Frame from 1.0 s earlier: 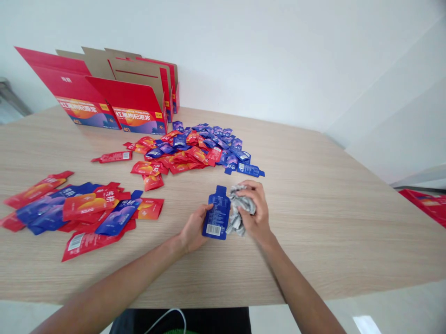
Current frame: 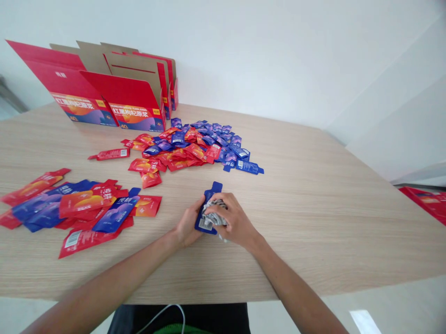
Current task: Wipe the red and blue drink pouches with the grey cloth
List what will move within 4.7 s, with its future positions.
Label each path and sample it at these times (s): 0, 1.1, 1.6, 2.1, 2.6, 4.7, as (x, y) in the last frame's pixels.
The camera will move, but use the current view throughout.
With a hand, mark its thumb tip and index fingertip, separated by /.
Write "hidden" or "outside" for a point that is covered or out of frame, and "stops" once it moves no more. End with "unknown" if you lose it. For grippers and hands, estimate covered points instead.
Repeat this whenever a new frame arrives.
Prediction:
grey striped cloth: (217, 215) (226, 208) (210, 220) (243, 199) (237, 202) (240, 202)
blue drink pouch: (208, 210) (212, 216) (213, 202) (209, 198) (146, 206) (141, 209)
left hand: (206, 198)/(216, 204) (210, 199)/(220, 203) (208, 196)/(213, 206) (210, 207)/(214, 192) (133, 216)/(151, 200) (145, 164)/(135, 163)
right hand: (214, 218)/(207, 214) (222, 206)/(215, 199) (206, 225)/(200, 221) (243, 192)/(239, 182) (234, 197)/(229, 189) (236, 195)/(234, 187)

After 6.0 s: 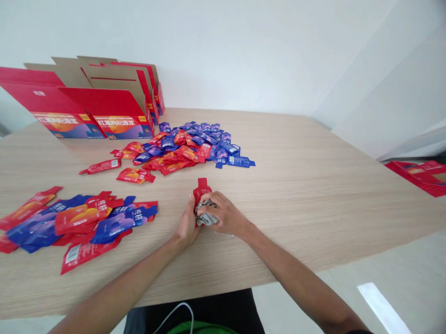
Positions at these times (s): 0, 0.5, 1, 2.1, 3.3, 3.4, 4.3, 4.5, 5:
grey striped cloth: (207, 214) (214, 208) (215, 207) (229, 196) (210, 215) (214, 209) (220, 205) (213, 214) (226, 197)
red drink pouch: (201, 197) (205, 210) (206, 211) (200, 205) (206, 194) (207, 207) (209, 210) (205, 197) (188, 195)
left hand: (195, 192)/(208, 199) (202, 195)/(213, 199) (205, 195)/(215, 201) (192, 193)/(206, 196) (202, 194)/(207, 197) (204, 196)/(209, 198) (206, 197)/(212, 198) (202, 193)/(207, 197) (186, 183)/(186, 191)
right hand: (203, 218)/(197, 217) (210, 208)/(204, 205) (210, 207)/(204, 204) (226, 194)/(222, 187) (209, 217)/(202, 215) (211, 210)/(204, 207) (215, 206)/(208, 202) (210, 217)/(203, 215) (224, 194)/(218, 188)

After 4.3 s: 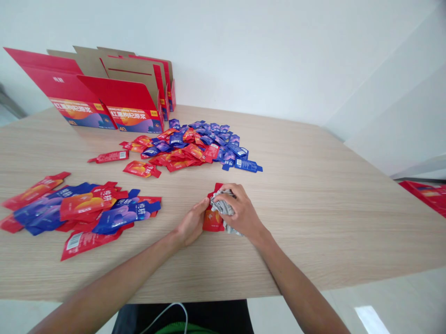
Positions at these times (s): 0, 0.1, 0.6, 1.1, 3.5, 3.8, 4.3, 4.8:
grey striped cloth: (225, 208) (217, 217) (232, 201) (235, 198) (240, 198) (227, 208) (215, 219) (221, 211)
red drink pouch: (214, 212) (211, 198) (193, 194) (115, 189) hidden (121, 195) stops
red drink pouch: (141, 169) (141, 169) (141, 169) (141, 169) (149, 165) (202, 206) (207, 204) (211, 216)
left hand: (212, 198)/(217, 200) (207, 194)/(212, 198) (193, 181)/(191, 190) (122, 176)/(115, 181) (154, 160)/(156, 171) (198, 188)/(218, 200) (208, 191)/(218, 196) (207, 196)/(219, 201)
right hand: (220, 208)/(213, 203) (213, 219)/(207, 216) (230, 197)/(225, 191) (231, 195)/(227, 189) (233, 195)/(232, 187) (220, 212)/(220, 205) (209, 221)/(207, 214) (216, 212)/(212, 206)

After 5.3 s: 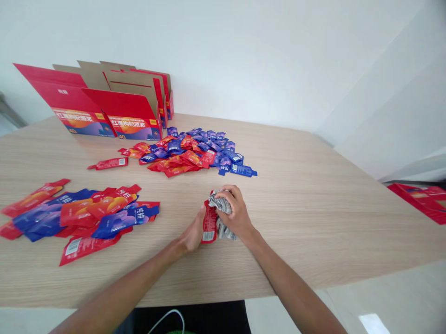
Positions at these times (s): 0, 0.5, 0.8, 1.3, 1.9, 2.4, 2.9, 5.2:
grey striped cloth: (222, 210) (213, 224) (228, 208) (237, 209) (215, 222) (225, 210) (227, 207) (248, 194)
red drink pouch: (209, 222) (202, 209) (209, 214) (210, 206) (208, 201) (212, 217) (212, 218) (148, 191)
left hand: (205, 203)/(219, 210) (198, 196)/(213, 195) (203, 197)/(218, 208) (217, 207)/(217, 205) (205, 198)/(213, 209) (208, 202)/(218, 212) (208, 201)/(220, 210) (220, 183)/(224, 177)
right hand: (218, 208)/(214, 201) (208, 224)/(205, 218) (224, 202)/(222, 195) (237, 192)/(238, 188) (208, 227)/(204, 221) (220, 208)/(214, 201) (222, 204)/(216, 197) (246, 187)/(246, 179)

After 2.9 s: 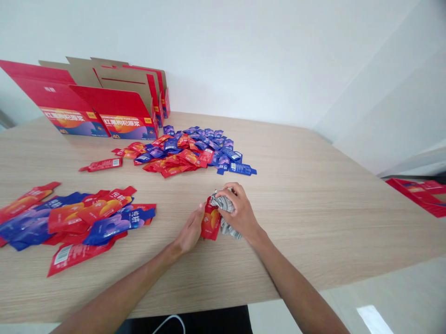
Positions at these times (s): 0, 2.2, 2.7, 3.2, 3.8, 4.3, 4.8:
grey striped cloth: (226, 208) (248, 194) (253, 190) (249, 193) (210, 224) (218, 221) (225, 210)
red drink pouch: (211, 220) (142, 193) stops
blue drink pouch: (241, 169) (241, 169) (234, 170) (225, 171) (204, 196) (207, 208) (210, 212)
left hand: (206, 203)/(218, 211) (218, 183)/(223, 176) unknown
right hand: (221, 205)/(214, 198) (245, 187)/(245, 179) (252, 183)/(251, 175) (248, 187)/(247, 179) (204, 226)/(199, 221) (211, 220)/(206, 214) (222, 206)/(215, 199)

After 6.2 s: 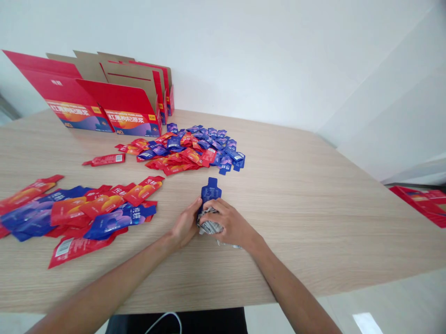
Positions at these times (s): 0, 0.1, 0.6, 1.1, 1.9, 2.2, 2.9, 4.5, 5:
grey striped cloth: (212, 224) (213, 221) (214, 223) (225, 215) (222, 215) (221, 214) (222, 213) (223, 208) (212, 222)
blue drink pouch: (210, 198) (211, 197) (210, 198) (210, 213) (180, 210) (179, 211) (167, 217) stops
left hand: (205, 199)/(209, 201) (207, 199)/(211, 201) (206, 198)/(209, 201) (211, 203)/(217, 202) (164, 203)/(167, 200) (167, 205)/(175, 195) (178, 196)/(173, 182) (199, 198)/(207, 199) (205, 212)/(204, 210)
right hand: (207, 226)/(201, 223) (208, 222)/(202, 218) (209, 225)/(202, 220) (220, 210)/(212, 203) (216, 215)/(210, 208) (216, 215)/(211, 208) (215, 214)/(211, 206) (218, 207)/(215, 199) (205, 225)/(203, 219)

